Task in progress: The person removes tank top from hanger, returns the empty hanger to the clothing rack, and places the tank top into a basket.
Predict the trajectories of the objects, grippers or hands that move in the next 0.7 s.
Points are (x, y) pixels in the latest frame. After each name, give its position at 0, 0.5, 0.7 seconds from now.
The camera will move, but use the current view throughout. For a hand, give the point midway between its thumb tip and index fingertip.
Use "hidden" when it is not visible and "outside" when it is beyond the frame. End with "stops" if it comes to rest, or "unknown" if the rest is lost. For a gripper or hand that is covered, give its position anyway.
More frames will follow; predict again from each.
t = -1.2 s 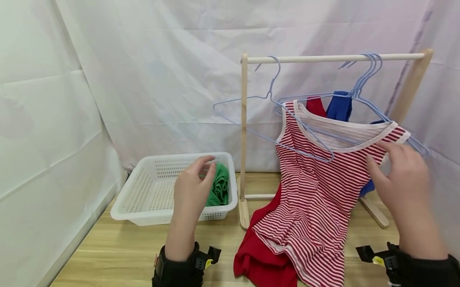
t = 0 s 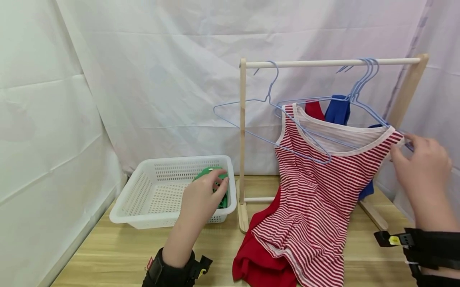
light blue wire hanger: (349, 116) (346, 116) (339, 115)
right hand: (407, 141) (401, 146) (398, 144)

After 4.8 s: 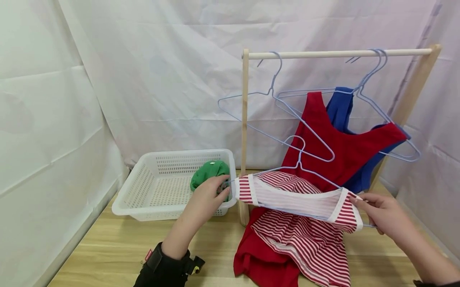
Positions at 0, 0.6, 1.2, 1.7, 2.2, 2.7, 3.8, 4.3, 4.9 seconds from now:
red and white striped tank top: (302, 222) (296, 225) (289, 225) (287, 222) (288, 220) (287, 214) (285, 212) (285, 211) (290, 209)
light blue wire hanger: (298, 179) (282, 189) (272, 192) (273, 183) (283, 178) (287, 169) (293, 174) (302, 172) (319, 166)
left hand: (231, 184) (217, 199) (203, 204) (203, 194) (210, 183) (215, 170) (223, 170) (218, 168) (218, 167)
right hand: (354, 203) (337, 210) (326, 217) (318, 201) (306, 185) (301, 169) (306, 172) (318, 169) (334, 166)

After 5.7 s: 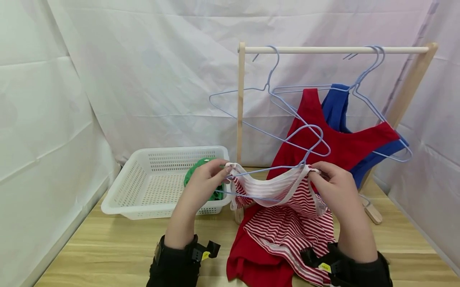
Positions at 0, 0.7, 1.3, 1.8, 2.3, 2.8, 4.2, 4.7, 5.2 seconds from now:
red and white striped tank top: (286, 214) (289, 216) (290, 215) (293, 216) (296, 219) (296, 222) (291, 230) stops
light blue wire hanger: (295, 174) (294, 172) (279, 160) (265, 154) (252, 150) (246, 147) (254, 151) (260, 151) (276, 148)
left hand: (232, 168) (237, 175) (220, 164) (208, 162) (199, 162) stops
right hand: (311, 170) (310, 167) (316, 164) (324, 162) (337, 162) (340, 164) (313, 161) (322, 162) (342, 160)

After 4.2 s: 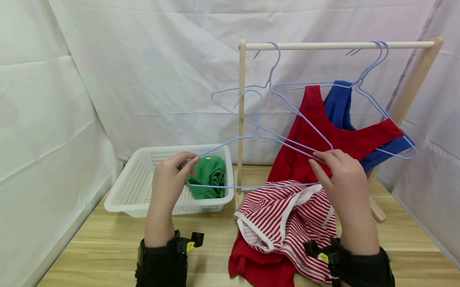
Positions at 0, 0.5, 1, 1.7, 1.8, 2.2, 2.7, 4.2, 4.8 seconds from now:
light blue wire hanger: (255, 148) (261, 148) (277, 145) (329, 112) (337, 105) (346, 101) (308, 108) (256, 100) (253, 102)
left hand: (198, 160) (200, 160) (198, 158) (190, 153) (191, 153) (191, 153) (193, 154) (199, 156) (202, 156)
right hand: (315, 159) (324, 159) (345, 157) (382, 151) (386, 151) (388, 150) (352, 151) (298, 124) (295, 129)

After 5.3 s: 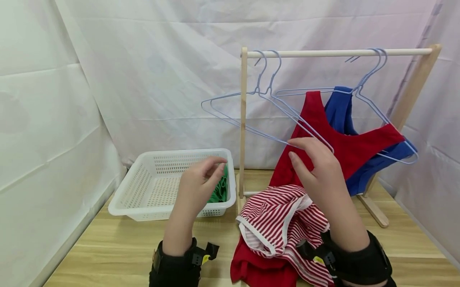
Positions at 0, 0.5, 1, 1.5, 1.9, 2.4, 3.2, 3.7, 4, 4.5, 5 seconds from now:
red and white striped tank top: (290, 227) (290, 227) (290, 227) (290, 227) (296, 227) (295, 224) (295, 224) (288, 211) (278, 202) (262, 188) (238, 177)
left hand: (225, 165) (260, 189) (281, 216) (296, 240) (296, 238) (282, 237) (278, 200) (267, 182) (257, 174) (233, 160) (205, 151)
right hand: (292, 148) (290, 171) (292, 180) (299, 178) (299, 179) (300, 179) (308, 177) stops

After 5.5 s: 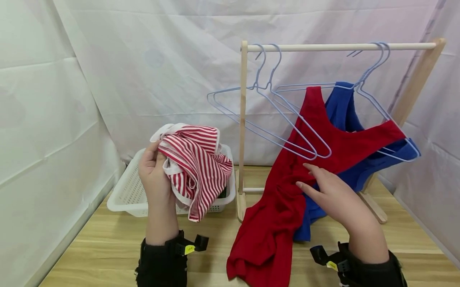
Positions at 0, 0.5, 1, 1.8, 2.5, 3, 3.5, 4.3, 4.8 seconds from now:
red and white striped tank top: (195, 166) (175, 163) (177, 165) (189, 174) stops
left hand: (163, 143) (146, 145) (154, 149) (178, 161) (195, 173) (190, 159) (196, 152) (217, 155) (222, 156)

